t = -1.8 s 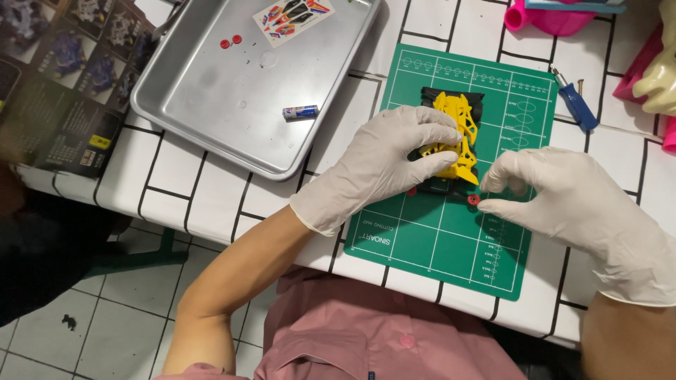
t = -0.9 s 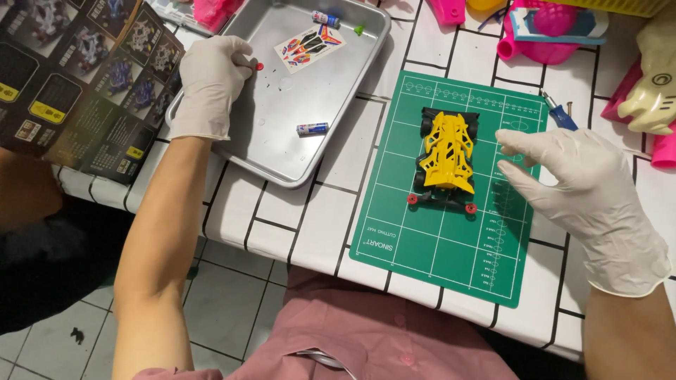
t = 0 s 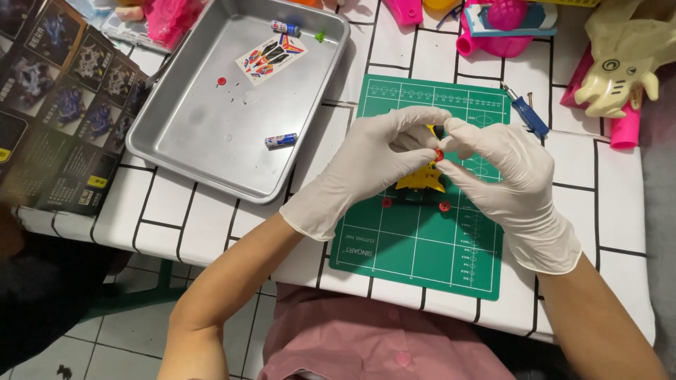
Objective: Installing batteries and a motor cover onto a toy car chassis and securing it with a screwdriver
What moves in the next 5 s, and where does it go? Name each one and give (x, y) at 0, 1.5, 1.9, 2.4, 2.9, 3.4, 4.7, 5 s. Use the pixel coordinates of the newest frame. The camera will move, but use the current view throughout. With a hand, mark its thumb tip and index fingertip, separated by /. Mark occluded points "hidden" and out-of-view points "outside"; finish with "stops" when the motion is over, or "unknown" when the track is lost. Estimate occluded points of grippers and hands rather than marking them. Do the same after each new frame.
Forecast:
red roller: (438, 155) (440, 113) stops
red roller: (222, 81) (222, 81) (222, 81) (222, 81) (265, 81) (317, 80) (392, 114) (392, 114)
left hand: (434, 155)/(448, 120) (420, 156)/(424, 141) (420, 156)/(424, 141) (333, 77)/(341, 65) (222, 82)/(225, 79) (313, 83)/(320, 72) (384, 109)/(396, 108) (381, 108)/(396, 110)
right hand: (438, 149)/(452, 127) (449, 118)/(450, 76) (446, 116)/(449, 76) (463, 119)/(459, 81) (477, 109)/(474, 78) (469, 115)/(463, 86) (432, 153)/(424, 138) (431, 153)/(423, 138)

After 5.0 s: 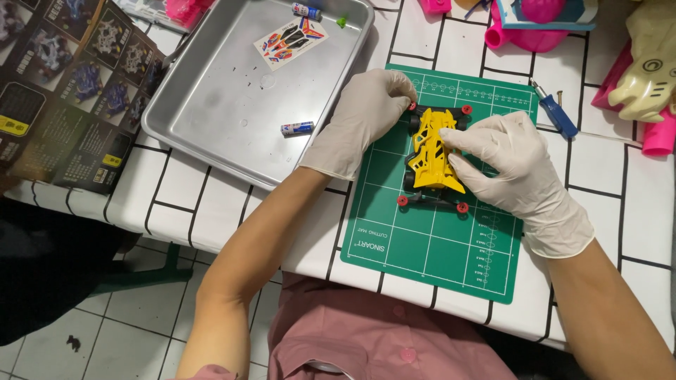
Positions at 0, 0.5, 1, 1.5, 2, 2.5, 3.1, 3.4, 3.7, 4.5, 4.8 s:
blue-handled screwdriver: (556, 112) (556, 112) (556, 112) (556, 112) (556, 112) (554, 109) (507, 95) (476, 98) (473, 97) (480, 94) (483, 93)
left hand: (401, 100)/(416, 103) (404, 101)/(418, 103) (352, 53)/(363, 45) (249, 87)/(250, 83) (257, 69)/(263, 62) (380, 84)/(379, 70) (428, 131)/(437, 82) (429, 133)/(437, 82) (431, 134)/(439, 83) (425, 119)/(437, 81) (430, 129)/(447, 89)
right hand: (452, 149)/(445, 134) (451, 151)/(444, 135) (457, 149)/(451, 130) (485, 125)/(474, 112) (578, 93)/(580, 69) (558, 120)/(558, 95) (519, 121)/(509, 104) (501, 130)/(493, 113) (502, 128)/(493, 113) (490, 131)/(516, 89) (489, 135)/(533, 93)

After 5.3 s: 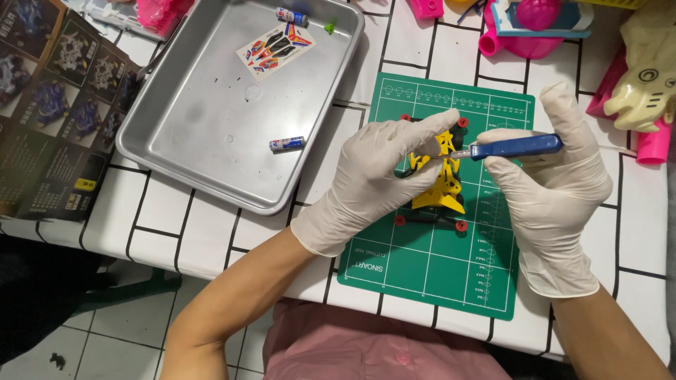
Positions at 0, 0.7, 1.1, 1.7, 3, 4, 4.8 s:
blue-handled screwdriver: (507, 148) (523, 100) (498, 97) (489, 99) (472, 105) (482, 106) (490, 109)
tiny screw: (438, 157) (470, 120) (460, 121) (459, 121) (452, 127) stops
left hand: (438, 152)/(452, 116) (444, 160)/(448, 141) (437, 163)/(442, 145) (436, 167)/(438, 146) (437, 168)/(433, 153) stops
right hand: (486, 159)/(549, 97) (514, 101)/(562, 57) (495, 100)/(538, 54) (490, 99)/(520, 57) (489, 101)/(501, 74) (498, 105)/(513, 66) (491, 113)/(520, 61)

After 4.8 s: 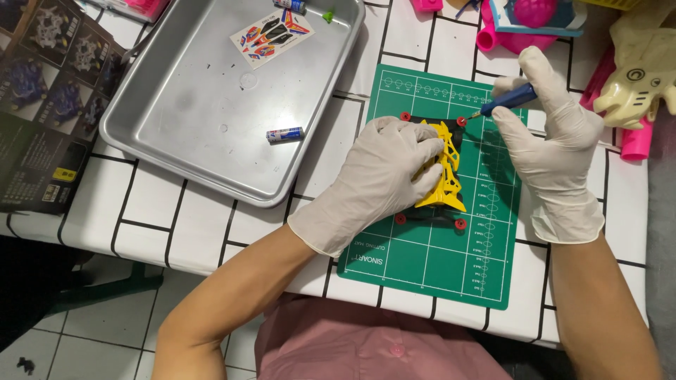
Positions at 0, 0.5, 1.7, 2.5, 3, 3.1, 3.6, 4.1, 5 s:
blue-handled screwdriver: (509, 99) (517, 100) (553, 104) (495, 146) (491, 150) (488, 153) (492, 154) (487, 161) (502, 128)
tiny screw: hidden hidden hidden (428, 145) (427, 149) (427, 149) (430, 147) (431, 148) (440, 131)
left hand: (439, 163)/(435, 148) (440, 162)/(434, 148) (286, 105)/(288, 79) (420, 147)/(424, 141) (418, 147)/(423, 141) (418, 148)/(424, 142) (423, 144)/(424, 142) (422, 145)/(426, 143) (401, 134)/(412, 108)
right hand: (493, 107)/(527, 55) (500, 102)/(538, 60) (533, 101)/(574, 78) (478, 153)/(507, 128) (472, 156)/(501, 130) (468, 160)/(498, 134) (471, 157)/(500, 136) (469, 164)/(505, 136) (489, 134)/(540, 90)

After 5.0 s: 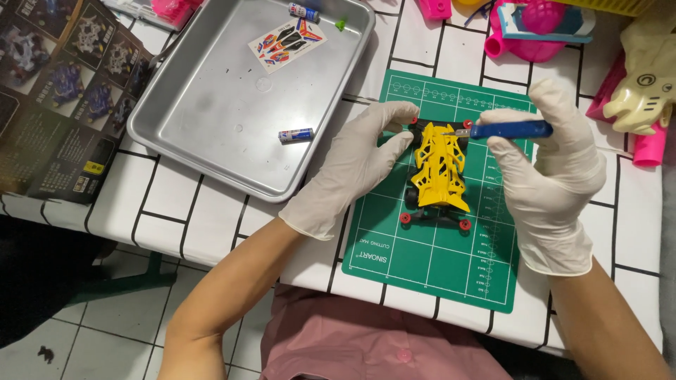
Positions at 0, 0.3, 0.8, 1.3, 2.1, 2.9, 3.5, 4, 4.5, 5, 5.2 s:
blue-handled screwdriver: (503, 131) (465, 97) (436, 87) (433, 89) (423, 95) (419, 98) (419, 100) (420, 101) (421, 100) (437, 93) (461, 89)
tiny screw: (443, 134) (428, 120) (413, 118) (413, 119) (413, 120) hidden hidden hidden hidden hidden (415, 122)
left hand: (408, 138)/(418, 112) (413, 141)/(400, 90) (415, 141)/(403, 91) (416, 141)/(405, 91) (418, 140)/(416, 108) (417, 142)/(416, 108) (417, 142)/(419, 108) (417, 143)/(418, 108) (416, 142)/(420, 110) (417, 142)/(419, 108) (417, 141)/(414, 102)
right hand: (491, 138)/(539, 94) (454, 101)/(474, 58) (427, 92)/(438, 49) (427, 95)/(433, 52) (438, 86)/(424, 62) (426, 90)/(416, 69) (419, 95)/(417, 68) (421, 98)/(414, 71) (424, 100)/(414, 66) (420, 99)/(436, 52) (450, 91)/(464, 47)

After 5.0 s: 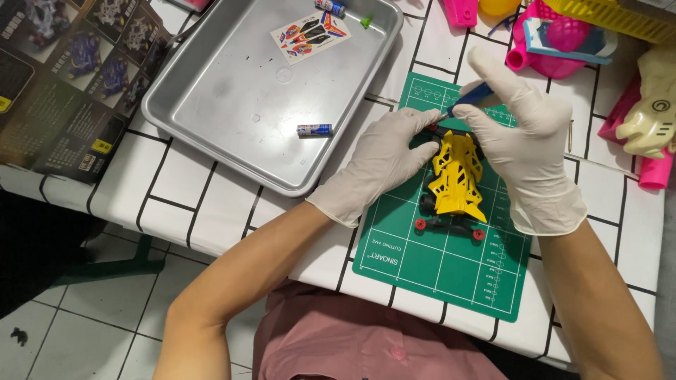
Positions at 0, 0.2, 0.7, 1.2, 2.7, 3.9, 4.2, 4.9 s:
blue-handled screwdriver: (471, 98) (495, 96) (573, 135) (594, 135) (562, 180) (575, 201) (549, 226) (528, 228)
tiny screw: hidden hidden hidden hidden (491, 170) (513, 202) (508, 230) (502, 230)
left hand: (436, 146)/(441, 112) (438, 145)/(438, 105) (271, 50)/(268, 41) (271, 45)/(268, 44) (484, 161)/(487, 164) (480, 253)/(513, 173) (464, 252)/(509, 194) (473, 243)/(501, 194)
right hand: (451, 103)/(476, 58) (483, 98)/(504, 55) (555, 135)/(594, 113) (577, 130)/(615, 110) (537, 183)/(591, 148) (565, 198)/(595, 163) (533, 230)/(546, 198) (519, 231)/(521, 205)

